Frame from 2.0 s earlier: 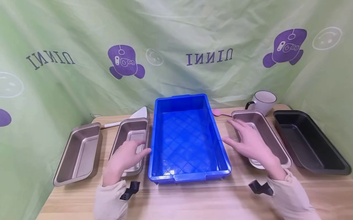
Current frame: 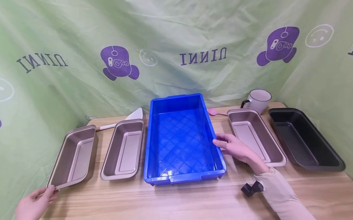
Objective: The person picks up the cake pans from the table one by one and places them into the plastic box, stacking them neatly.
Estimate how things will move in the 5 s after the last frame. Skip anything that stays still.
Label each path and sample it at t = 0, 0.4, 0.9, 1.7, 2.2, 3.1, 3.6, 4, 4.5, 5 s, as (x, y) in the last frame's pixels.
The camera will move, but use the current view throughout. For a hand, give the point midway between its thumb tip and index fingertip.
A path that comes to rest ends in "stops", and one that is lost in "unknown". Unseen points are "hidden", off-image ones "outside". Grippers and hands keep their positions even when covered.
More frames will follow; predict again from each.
champagne metal loaf pan: (74, 156) (74, 156) (75, 155) (80, 155) (79, 155) (71, 132) (91, 122) (114, 109) (146, 106) (166, 115)
left hand: (51, 189) (52, 189) (57, 190) (62, 189) (65, 186) (66, 167) (83, 155) (104, 143) (131, 136) (151, 137)

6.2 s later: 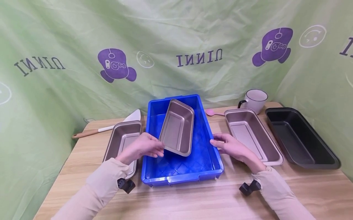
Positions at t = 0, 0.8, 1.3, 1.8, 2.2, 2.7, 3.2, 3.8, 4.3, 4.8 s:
champagne metal loaf pan: (121, 145) (121, 145) (121, 145) (121, 145) (121, 145) (121, 145) (121, 145) (116, 154) stops
left hand: (164, 148) (163, 152) (155, 146) (137, 144) (119, 154) (93, 166) (101, 179) (102, 183) (104, 184) (107, 183)

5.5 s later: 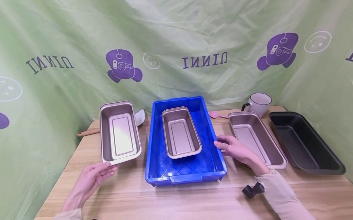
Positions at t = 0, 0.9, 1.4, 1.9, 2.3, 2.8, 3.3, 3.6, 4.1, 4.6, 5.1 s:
champagne metal loaf pan: (120, 132) (137, 113) (155, 113) (171, 119) (176, 125) (179, 126) (180, 129) (182, 132) stops
left hand: (108, 165) (125, 148) (142, 144) (157, 146) (166, 148) (169, 150) (168, 155) (167, 155) (152, 142) (148, 142) (153, 146)

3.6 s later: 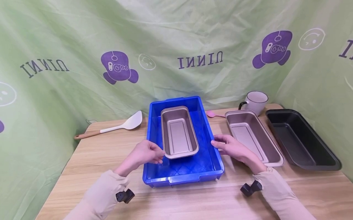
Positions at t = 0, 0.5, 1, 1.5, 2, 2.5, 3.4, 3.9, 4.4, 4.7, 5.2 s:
champagne metal loaf pan: (253, 137) (253, 137) (253, 137) (253, 137) (253, 137) (253, 137) (253, 137) (249, 137) (245, 137) (241, 138) (241, 135)
left hand: (164, 156) (149, 142) (146, 144) (150, 147) stops
right hand: (211, 141) (211, 141) (212, 142) (211, 141) (212, 140) (234, 138) (285, 157) (275, 167) (267, 166) (260, 168) (260, 169)

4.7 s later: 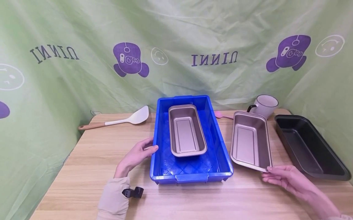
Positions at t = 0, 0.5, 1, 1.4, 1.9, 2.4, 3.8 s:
champagne metal loaf pan: (250, 141) (251, 138) (255, 127) (248, 116) (235, 106) (215, 108) (185, 126)
right hand: (270, 173) (270, 173) (273, 164) (265, 151) (251, 142) (231, 140) (202, 146)

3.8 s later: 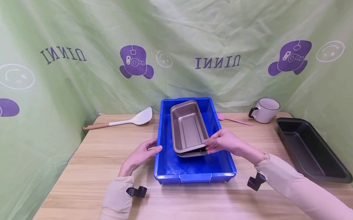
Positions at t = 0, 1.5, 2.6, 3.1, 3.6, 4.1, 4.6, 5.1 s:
black loaf pan: (312, 149) (312, 149) (312, 149) (305, 148) (300, 147) (294, 146) (292, 145) (294, 138)
right hand: (205, 146) (253, 129) unknown

